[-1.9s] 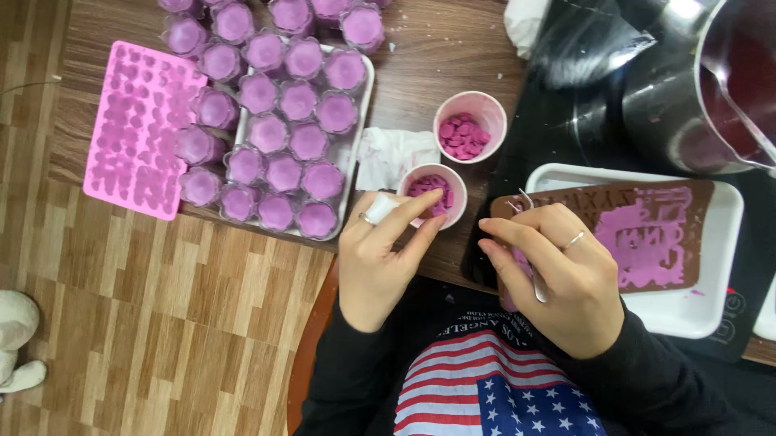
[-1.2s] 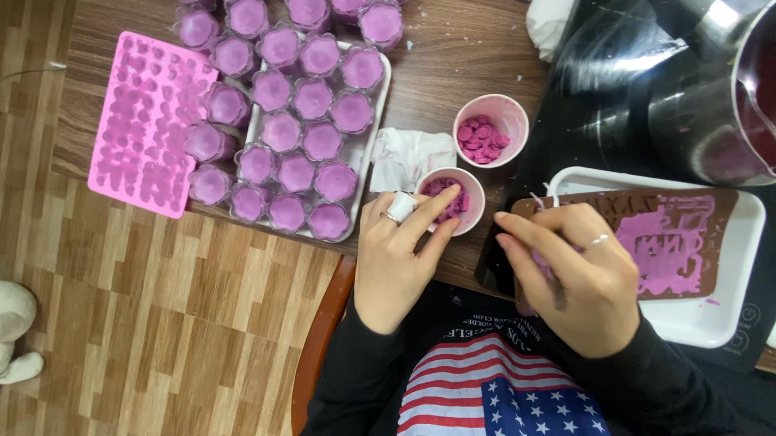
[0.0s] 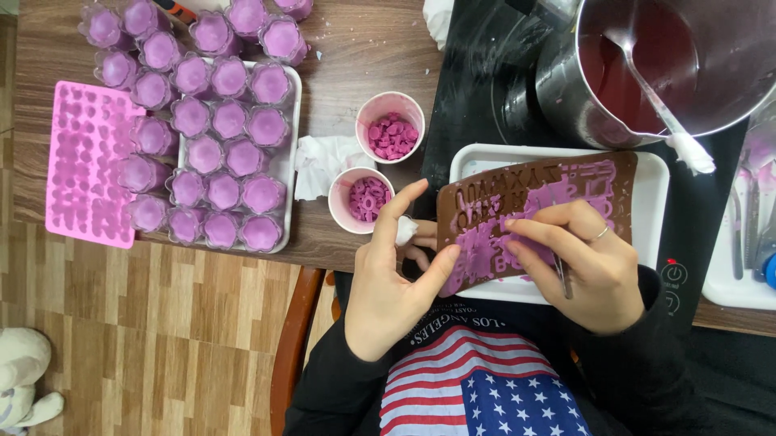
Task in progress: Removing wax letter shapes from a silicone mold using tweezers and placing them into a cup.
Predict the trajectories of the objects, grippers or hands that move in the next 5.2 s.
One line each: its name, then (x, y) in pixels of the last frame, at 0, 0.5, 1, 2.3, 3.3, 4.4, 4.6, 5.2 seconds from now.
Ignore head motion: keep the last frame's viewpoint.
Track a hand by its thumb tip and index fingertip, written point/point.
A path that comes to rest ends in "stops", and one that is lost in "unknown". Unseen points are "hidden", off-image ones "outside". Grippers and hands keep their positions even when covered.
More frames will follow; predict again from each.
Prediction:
brown silicone alphabet mold: (533, 222) (550, 219) (549, 220) (530, 215) (530, 215) (532, 224) (532, 224) (538, 221)
metal tweezers: (559, 260) (554, 273) (553, 280) (581, 281) (534, 275) (566, 265) (554, 264) (545, 259)
purple wax letter: hidden (492, 247) (493, 251) (521, 269) (413, 231) hidden hidden hidden
left hand: (455, 250)/(423, 182) (476, 249)/(440, 191) (478, 250)/(435, 195) (522, 287)/(517, 254) (413, 243)/(400, 222) (454, 253)/(434, 222) (457, 247)/(440, 228) (458, 240)/(435, 209)
right hand: (510, 244)/(513, 222) (498, 261)/(503, 226) (496, 261)/(503, 233) (518, 271)/(533, 266) (480, 244)/(488, 233) (524, 238)/(521, 217) (517, 241)/(508, 219) (498, 253)/(500, 217)

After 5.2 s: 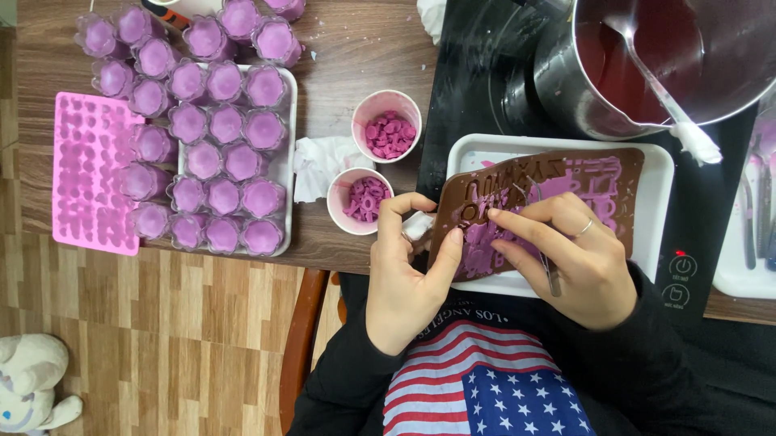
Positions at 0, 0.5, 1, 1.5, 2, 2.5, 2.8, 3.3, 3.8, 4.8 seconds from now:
metal tweezers: (544, 252) (541, 257) (543, 261) (552, 268) (574, 265) (574, 277) (576, 276) (617, 263) (594, 252) (589, 256)
purple wax letter: hidden hidden (489, 242) (500, 244) (517, 239) (515, 250) (508, 251) (503, 254) (508, 256) (509, 259)
left hand: (456, 235)/(432, 204) (473, 238)/(432, 198) (473, 239)/(430, 199) (462, 228)/(431, 206) (460, 224)/(435, 196) (529, 272)/(506, 233) (514, 271)/(496, 232) (510, 270)/(490, 241) (510, 274)/(492, 241) (509, 276)/(497, 242)
right hand: (497, 247)/(498, 211) (493, 252)/(498, 216) (493, 254)/(496, 220) (506, 252)/(508, 232) (521, 244)/(531, 231) (524, 255)/(534, 240) (534, 251)/(552, 244) (588, 259)/(599, 250) (577, 257)/(584, 247) (566, 261)/(575, 250)

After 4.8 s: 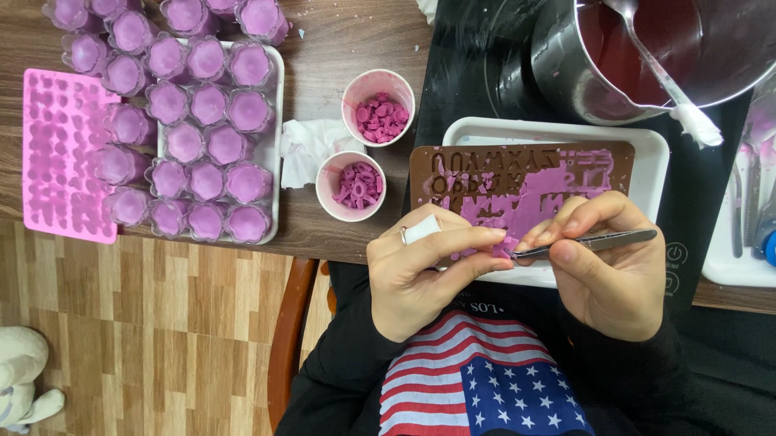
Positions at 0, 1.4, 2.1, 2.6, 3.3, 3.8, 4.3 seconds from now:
metal tweezers: (586, 245) (598, 257) (609, 271) (643, 253) (608, 234) (609, 241) (612, 250)
purple wax letter: (504, 247) (518, 247) (527, 252) (527, 248) (518, 244) (513, 246) (511, 250)
left hand: (505, 264)/(493, 229) (515, 265)/(509, 233) (530, 271)/(531, 240) (509, 261)/(532, 235) (502, 247)/(513, 227) (503, 251)/(511, 230) (502, 257)/(509, 238)
right hand: (562, 249)/(572, 238) (563, 258)/(572, 238) (569, 276)/(578, 248) (609, 253)/(630, 233) (576, 235)/(596, 225) (574, 241)/(596, 226) (574, 251)/(596, 237)

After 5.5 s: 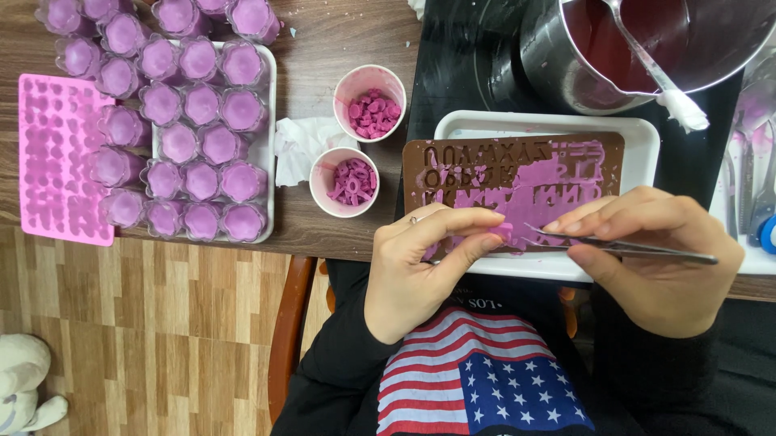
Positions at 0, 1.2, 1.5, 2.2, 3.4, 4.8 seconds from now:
metal tweezers: (621, 246) (584, 258) (587, 263) (591, 253) (589, 251) (621, 232)
purple wax letter: (502, 231) (512, 230) (513, 232) (521, 235) (521, 238) (510, 200)
left hand: (496, 244)/(496, 215) (496, 245)/(497, 221) (504, 251)/(508, 217) (514, 249)/(521, 220) (514, 251)/(521, 212) (506, 217)/(508, 175)
right hand: (575, 247)/(601, 222) (532, 228)/(532, 211) (520, 229)/(531, 216) (522, 247)/(518, 234) (531, 245)/(520, 237) (576, 225)/(577, 213)

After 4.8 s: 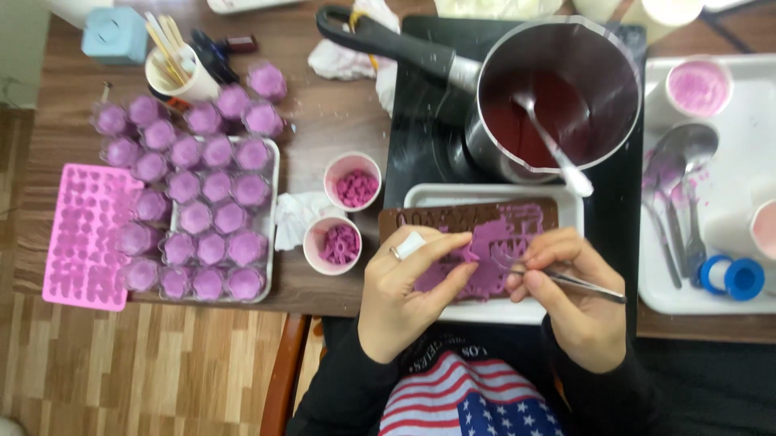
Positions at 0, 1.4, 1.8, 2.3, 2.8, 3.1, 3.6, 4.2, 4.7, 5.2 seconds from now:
metal tweezers: (567, 280) (548, 271) (553, 277) (559, 280) (549, 280) (538, 277) (446, 293) (478, 270) (543, 270) (542, 270)
purple wax letter: (470, 253) (477, 264) (479, 266) (479, 266) (475, 269) (449, 270) (342, 259) (337, 250) hidden hidden
left hand: (469, 268)/(465, 234) (477, 280)/(472, 245) (483, 285)/(475, 248) (479, 286)/(472, 249) (476, 287)/(471, 254) (453, 286)/(445, 251) (349, 268)/(327, 247) (345, 259)/(332, 236) (409, 260)/(373, 211) (427, 264)/(395, 212)
right hand: (532, 275)/(532, 265) (528, 273)/(531, 258) (528, 279)/(533, 269) (529, 282)/(535, 271) (514, 281)/(525, 258) (507, 278)/(520, 259) (414, 282)/(422, 272) (445, 259)/(454, 252) (513, 260)/(508, 246) (511, 258)/(508, 248)

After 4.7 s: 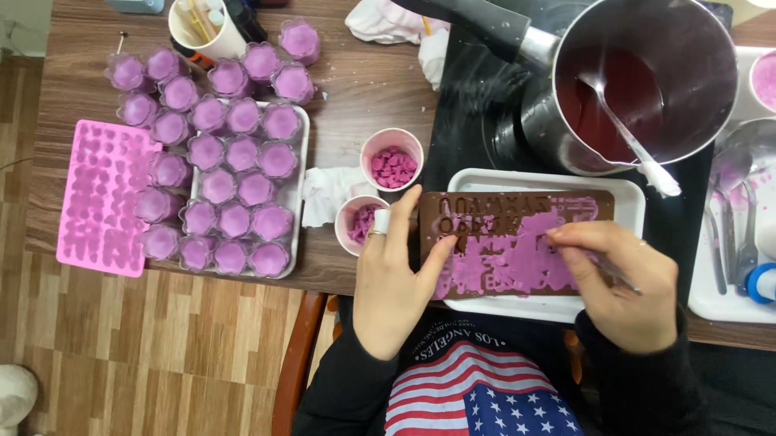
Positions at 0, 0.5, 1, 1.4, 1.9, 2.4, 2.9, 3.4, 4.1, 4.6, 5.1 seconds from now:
brown silicone alphabet mold: (515, 243) (527, 242) (527, 240) (527, 240) (527, 240) (528, 237) (532, 230) (551, 197) (525, 191) (516, 193) (523, 206)
metal tweezers: (600, 264) (600, 264) (659, 255) (628, 255) (655, 250) (669, 247) (641, 245) (699, 278) (675, 281) (631, 271) (623, 271)
small white tray: (542, 247) (542, 247) (542, 247) (542, 247) (542, 247) (542, 247) (533, 227) (541, 216) stops
left hand: (450, 242)/(414, 186) (475, 249)/(442, 190) (530, 267)/(520, 207) (552, 267)/(534, 201) (461, 235)/(415, 184) (453, 225)/(444, 216) (475, 207)/(468, 199) (481, 219)/(459, 214) (495, 227)/(487, 192) (484, 215)/(489, 194) (502, 233)/(498, 200)
right hand: (566, 250)/(561, 234) (564, 247)/(562, 236) (621, 239)/(634, 221) (592, 246)/(608, 227) (617, 241)/(622, 232) (651, 228)/(637, 234) (590, 232)/(620, 194) (623, 229)/(650, 216) (602, 227)/(625, 216) (573, 244)/(582, 219) (573, 243)/(590, 231)

